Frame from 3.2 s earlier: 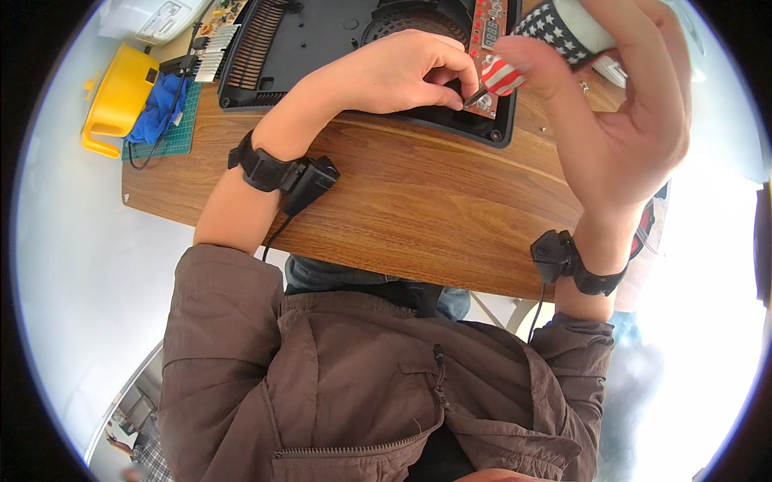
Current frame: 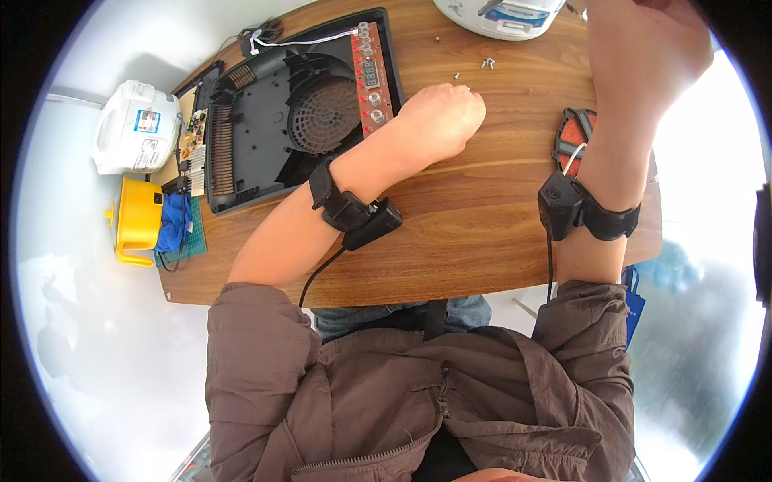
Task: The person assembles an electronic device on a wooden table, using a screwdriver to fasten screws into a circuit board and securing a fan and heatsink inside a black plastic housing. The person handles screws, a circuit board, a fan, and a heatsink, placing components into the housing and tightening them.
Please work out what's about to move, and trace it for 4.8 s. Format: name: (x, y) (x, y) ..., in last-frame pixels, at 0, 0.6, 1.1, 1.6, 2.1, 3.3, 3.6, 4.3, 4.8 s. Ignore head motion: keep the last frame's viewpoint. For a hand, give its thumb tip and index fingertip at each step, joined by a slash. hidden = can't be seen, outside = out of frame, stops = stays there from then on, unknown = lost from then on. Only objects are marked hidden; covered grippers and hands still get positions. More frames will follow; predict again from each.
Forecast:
small silver screw: hidden (464, 56) outside outside outside (372, 19) (372, 20) (370, 20) (355, 18)
left hand: (455, 120)/(453, 116) (466, 60)/(470, 56) outside outside outside (374, 18)/(375, 17) (375, 17)/(376, 17) (371, 18)/(377, 16) (366, 20)/(371, 18)

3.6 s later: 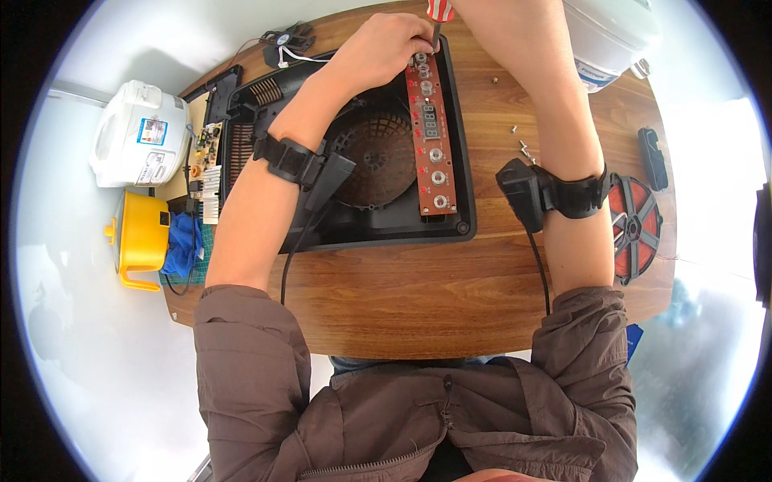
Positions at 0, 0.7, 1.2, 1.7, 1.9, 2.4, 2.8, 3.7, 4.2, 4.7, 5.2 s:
screwdriver with stars-and-stripes handle: (442, 7) (432, 11) (434, 16) (438, 17) (435, 19) (438, 16) (436, 21) (437, 33) stops

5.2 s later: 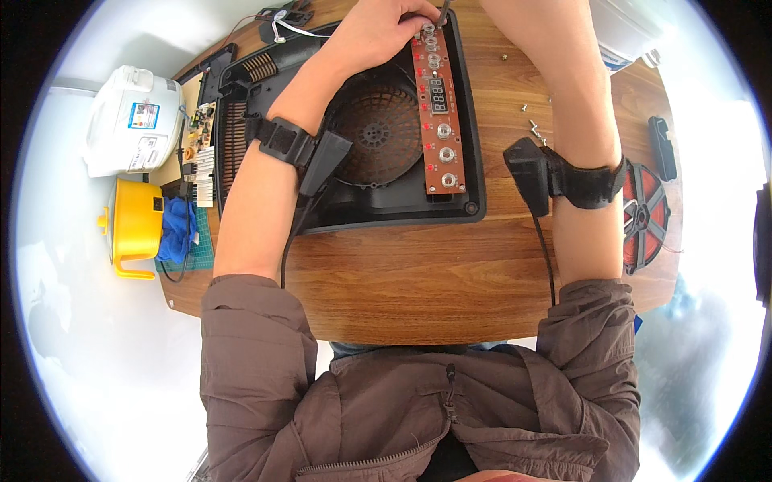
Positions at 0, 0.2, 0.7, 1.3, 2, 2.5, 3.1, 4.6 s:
screwdriver with stars-and-stripes handle: (446, 6) (445, 8) (451, 7) (465, 3) outside outside (576, 35) hidden
left hand: (421, 23)/(429, 16) (421, 23)/(429, 16) (423, 21)/(431, 14) (419, 13)/(434, 10) (418, 13)/(437, 8) (365, 4)/outside (233, 110)/(236, 90) (245, 134)/(234, 111)

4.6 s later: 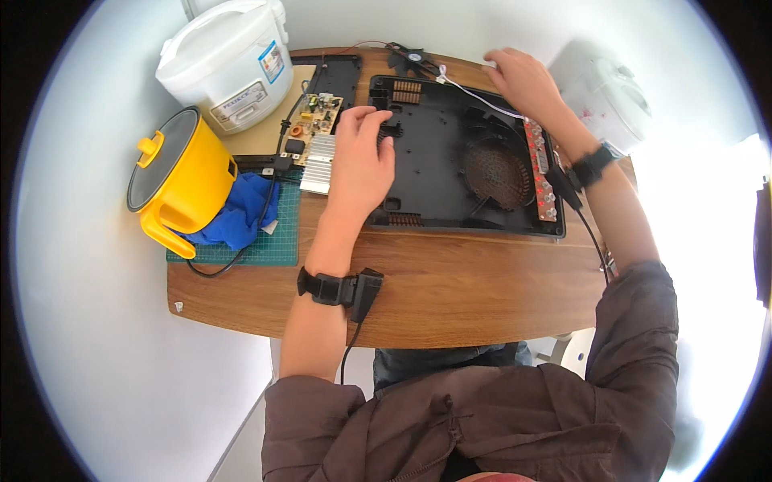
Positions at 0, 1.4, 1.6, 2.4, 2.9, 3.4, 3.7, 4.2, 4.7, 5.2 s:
black cooling fan with red wire: (414, 60) (524, 149) (514, 165) (510, 168) stops
left hand: (388, 139)/(390, 115) (383, 137)/(386, 117) (382, 138)/(386, 117) (383, 140)/(386, 120) (421, 143)/(430, 130) (496, 205)/(497, 152) (492, 216)/(504, 157) (495, 220)/(514, 161) (492, 219)/(515, 169) (491, 220)/(516, 175)
right hand: (490, 68)/(491, 60) (544, 185)/(537, 184) (528, 192)/(534, 188) (509, 195)/(519, 199) (553, 196)/(552, 190) (574, 171)/(571, 165) (570, 178)/(566, 172) (564, 180)/(560, 174) stops

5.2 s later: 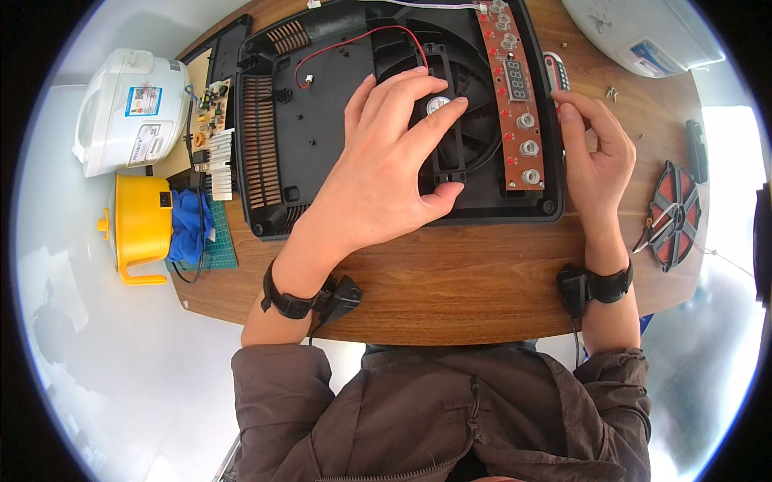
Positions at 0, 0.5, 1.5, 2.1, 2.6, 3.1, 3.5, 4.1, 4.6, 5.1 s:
long silver screw: hidden hidden hidden hidden hidden (599, 136) (599, 136) (599, 136) (590, 116) (591, 112)
left hand: (439, 183)/(465, 110) (438, 180)/(461, 104) (438, 176)/(457, 103) (429, 177)/(454, 104) (430, 174)/(454, 107) (421, 175)/(451, 101) (413, 174)/(445, 101) unknown
right hand: (566, 104)/(558, 94) (563, 104)/(556, 93) (561, 103)/(555, 92) (561, 104)/(554, 93) (561, 103)/(553, 93) (668, 101)/(664, 85) (621, 112)/(623, 102) (604, 123)/(607, 117) (595, 115)/(598, 110) (596, 111)/(598, 111)

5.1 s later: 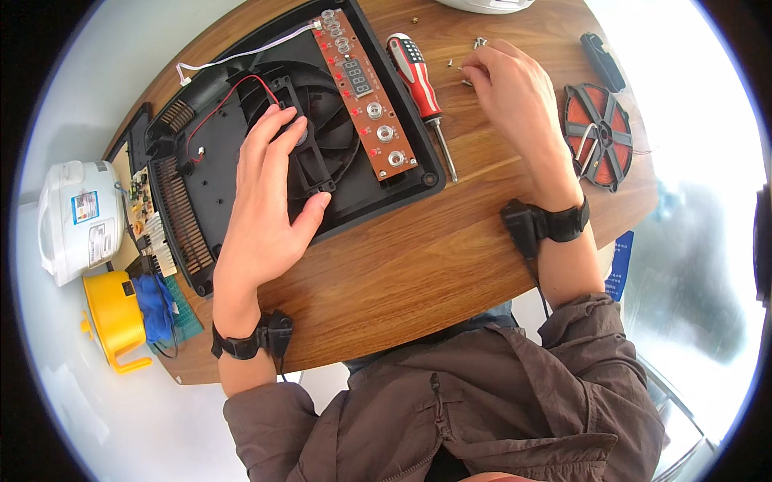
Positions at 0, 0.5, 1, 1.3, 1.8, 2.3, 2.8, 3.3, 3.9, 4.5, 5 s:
black cooling fan with red wire: (300, 133) (300, 132) (302, 131) (304, 131) (305, 131) (302, 129) (306, 127) (318, 121) (328, 114) (320, 109) (310, 125)
long silver screw: (462, 70) (456, 69) (454, 66) (454, 62) (386, 104) (347, 157) (325, 180) hidden hidden (326, 189) hidden
left hand: (311, 195)/(306, 122) (311, 194)/(305, 123) (321, 194)/(308, 124) (321, 193)/(308, 123) (321, 193)/(310, 119) (329, 188)/(309, 119) (330, 176)/(310, 115) (337, 169)/(321, 117) (339, 159)/(322, 108) (347, 162)/(321, 104) (341, 168)/(319, 111)
right hand: (468, 67)/(472, 66) (466, 67)/(469, 62) (461, 66)/(469, 68) (461, 57)/(469, 53) (400, 103)/(399, 90) (365, 154)/(363, 146) (346, 174)/(339, 162) (335, 173)/(325, 169) (352, 178)/(344, 187) (349, 165)/(334, 165) outside

